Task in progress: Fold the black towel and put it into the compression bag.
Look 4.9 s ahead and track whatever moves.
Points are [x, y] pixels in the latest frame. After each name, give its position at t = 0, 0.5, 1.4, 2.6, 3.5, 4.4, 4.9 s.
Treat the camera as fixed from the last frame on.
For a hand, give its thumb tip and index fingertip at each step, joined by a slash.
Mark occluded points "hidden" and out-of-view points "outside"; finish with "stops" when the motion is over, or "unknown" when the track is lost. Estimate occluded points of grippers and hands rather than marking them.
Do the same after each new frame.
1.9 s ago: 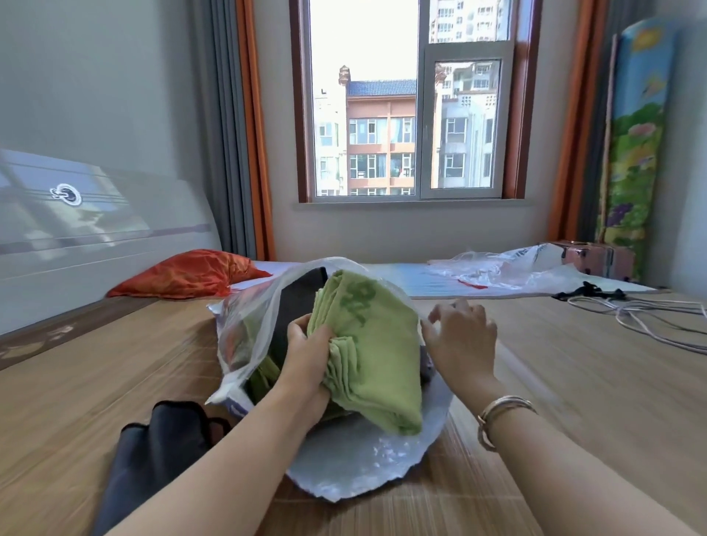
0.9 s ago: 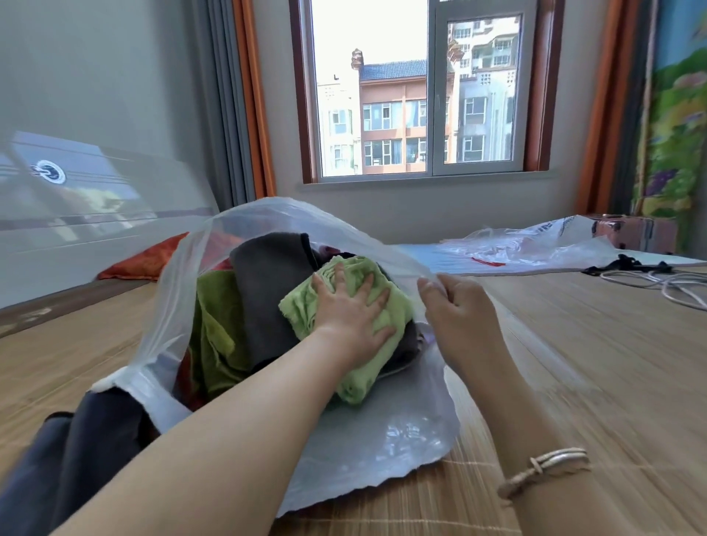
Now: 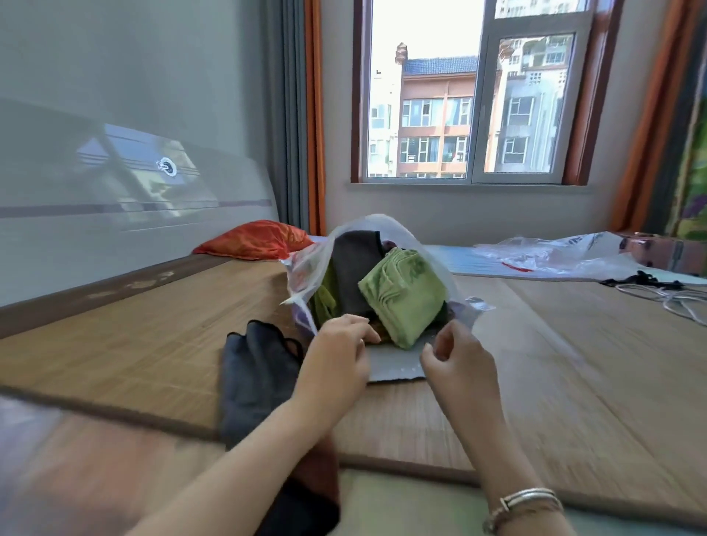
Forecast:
black towel with hanging loop: [263, 398] [262, 434] outside outside [342, 512] outside [347, 440]
left hand: [355, 346]/[378, 340] [245, 439]/[222, 427] [319, 470]/[282, 417] [297, 466]/[336, 469] [270, 351]/[268, 307] [253, 486]/[244, 480] [302, 403]/[299, 380]
right hand: [428, 346]/[437, 353] [279, 477]/[311, 417] [343, 499]/[326, 525] [409, 393]/[412, 402] [447, 329]/[452, 326] [476, 517]/[465, 534] [419, 423]/[410, 410]

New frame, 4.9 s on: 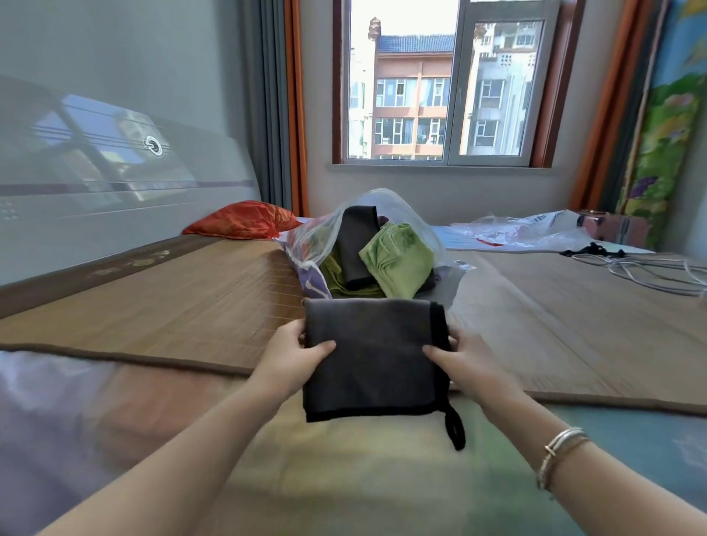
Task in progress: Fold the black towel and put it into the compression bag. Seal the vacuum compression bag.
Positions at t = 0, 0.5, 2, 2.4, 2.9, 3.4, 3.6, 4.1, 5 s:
black towel with hanging loop: [376, 358] [375, 237] [353, 251] [362, 285] stops
clear plastic compression bag: [373, 249] [373, 249] [359, 265] [358, 258] [357, 264] [355, 280] [356, 283] [356, 286] [339, 299]
left hand: [334, 338]/[330, 321] [350, 236]/[345, 223] [289, 303]/[310, 286] [316, 267]/[321, 236] [318, 287]/[340, 269] [317, 354]/[329, 347] [324, 354]/[337, 351] [312, 327]/[328, 313] [259, 315]/[249, 333]
right hand: [424, 349]/[418, 339] [399, 235]/[399, 232] [342, 269]/[342, 246] [416, 271]/[415, 252] [461, 315]/[445, 304] [444, 324]/[439, 322] [444, 330]/[437, 321] [357, 339]/[349, 331] [248, 311]/[255, 347]

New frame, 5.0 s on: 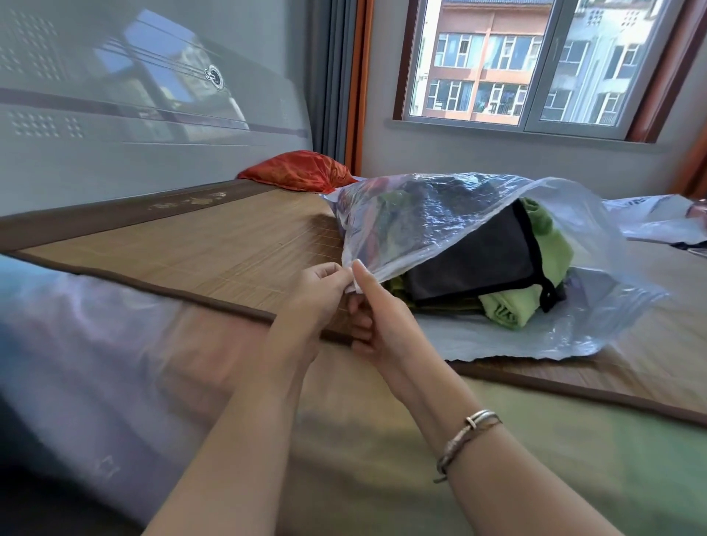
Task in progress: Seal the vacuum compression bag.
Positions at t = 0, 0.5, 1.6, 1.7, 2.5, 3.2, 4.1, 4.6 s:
clear plastic compression bag: [481, 260] [481, 262] [489, 263] [486, 263] [475, 268] [480, 278] [463, 268] [457, 269]
left hand: [353, 269]/[347, 289] [355, 279]/[373, 298] [414, 278]/[423, 297] [411, 277]/[420, 296] [386, 302]/[400, 301] [382, 290]/[388, 329] [461, 294]/[465, 311] [450, 308]/[462, 321]
right hand: [349, 261]/[355, 307] [367, 290]/[382, 305] [421, 279]/[423, 317] [432, 268]/[425, 315] [442, 296]/[445, 316] [368, 293]/[380, 335] [476, 283]/[474, 333] [454, 310]/[472, 330]

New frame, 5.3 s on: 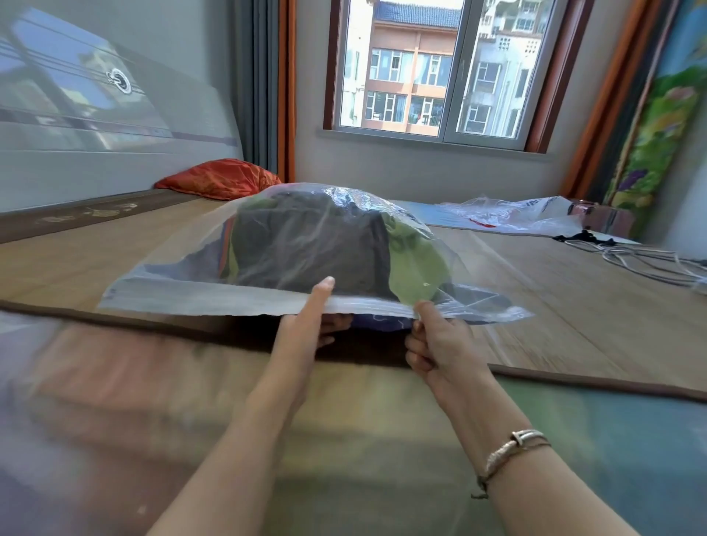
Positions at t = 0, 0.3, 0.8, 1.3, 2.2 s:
clear plastic compression bag: [320, 260] [321, 259] [315, 261] [311, 259] [297, 226]
left hand: [333, 283]/[344, 303] [398, 291]/[401, 318] [381, 312]/[375, 318] [367, 297]/[362, 319] [253, 256]/[254, 258]
right hand: [411, 306]/[424, 320] [409, 305]/[419, 323] [466, 326]/[487, 331] [492, 306]/[489, 345] [348, 255]/[324, 254]

